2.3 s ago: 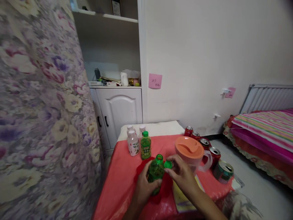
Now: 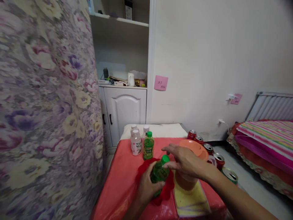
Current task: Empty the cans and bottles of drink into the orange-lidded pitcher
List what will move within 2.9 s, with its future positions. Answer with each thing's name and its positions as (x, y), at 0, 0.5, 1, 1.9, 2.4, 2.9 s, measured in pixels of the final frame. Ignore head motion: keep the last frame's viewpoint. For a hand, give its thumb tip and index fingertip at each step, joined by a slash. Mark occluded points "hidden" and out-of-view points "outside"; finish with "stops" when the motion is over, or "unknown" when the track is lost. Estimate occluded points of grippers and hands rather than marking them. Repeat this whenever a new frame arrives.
right hand: (164, 164)/(164, 152) (166, 165)/(162, 155) (165, 164)/(164, 161) (163, 163)/(164, 158) (162, 165)/(165, 160) (161, 164)/(166, 161)

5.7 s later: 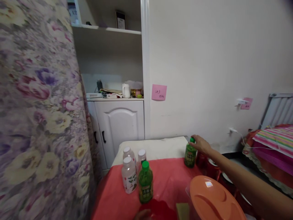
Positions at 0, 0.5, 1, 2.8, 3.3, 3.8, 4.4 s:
green plastic bottle: (146, 184) (146, 184) (144, 189) hidden hidden outside outside
green bottle cap: (145, 165) (145, 165) (144, 171) hidden outside outside outside
right hand: (191, 142)/(191, 138) (189, 141)/(186, 137) (148, 180)/(141, 170) unknown

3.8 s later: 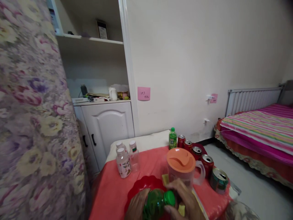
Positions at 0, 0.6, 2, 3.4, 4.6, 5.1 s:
green plastic bottle: (154, 204) (154, 205) (139, 193) (141, 194) (148, 192) (150, 192)
green bottle cap: (170, 198) (170, 200) (201, 206) (204, 202) stops
orange-lidded pitcher: (181, 170) (181, 170) (181, 170) (183, 174) hidden (175, 172)
left hand: (150, 216)/(150, 195) (149, 215)/(149, 193) (147, 200)/(138, 184) (145, 195)/(140, 183) (152, 204)/(146, 184) (151, 208)/(146, 183)
right hand: (168, 203)/(167, 189) (170, 205)/(168, 196) (196, 209)/(196, 207) (202, 167)/(197, 170) unknown

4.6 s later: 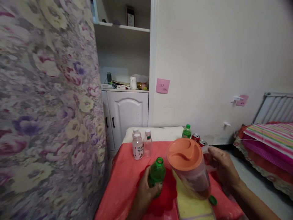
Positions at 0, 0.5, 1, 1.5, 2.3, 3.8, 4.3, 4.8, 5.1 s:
orange-lidded pitcher: hidden (190, 164) (192, 160) (192, 158) (191, 155) (193, 153) stops
left hand: (163, 185)/(158, 168) (162, 189)/(158, 167) (162, 191)/(158, 169) (162, 192)/(160, 169) stops

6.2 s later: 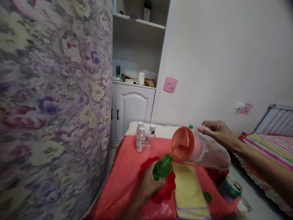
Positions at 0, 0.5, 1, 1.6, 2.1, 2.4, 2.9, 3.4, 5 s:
orange-lidded pitcher: (199, 149) (200, 148) (200, 148) (201, 148) (201, 148) (201, 149) (201, 149) (200, 149) (192, 158)
right hand: (197, 129)/(210, 135) (198, 129)/(211, 135) (198, 129)/(210, 135) (198, 129)/(210, 135) (198, 128)/(210, 135) (199, 128)/(210, 136) (198, 129)/(209, 136) (197, 129)/(209, 137) (203, 137)/(210, 148)

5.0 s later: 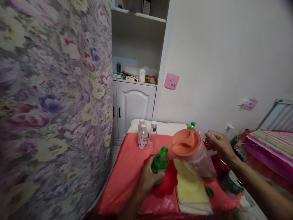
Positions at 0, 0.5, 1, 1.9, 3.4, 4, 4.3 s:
green bottle cap: (209, 192) (209, 192) (209, 192) (210, 189) (167, 151) (168, 150) (167, 148)
orange-lidded pitcher: (193, 154) (195, 154) (198, 158) (196, 160) stops
left hand: (163, 174)/(161, 157) (162, 170)/(158, 156) (163, 167)/(158, 155) (163, 165)/(157, 154) (165, 177)/(162, 157) stops
right hand: (205, 133)/(212, 144) (215, 148)/(215, 158) (219, 157)/(218, 166) (208, 190)/(207, 185) (167, 156)/(166, 150) (170, 152)/(164, 156) (165, 155)/(165, 152)

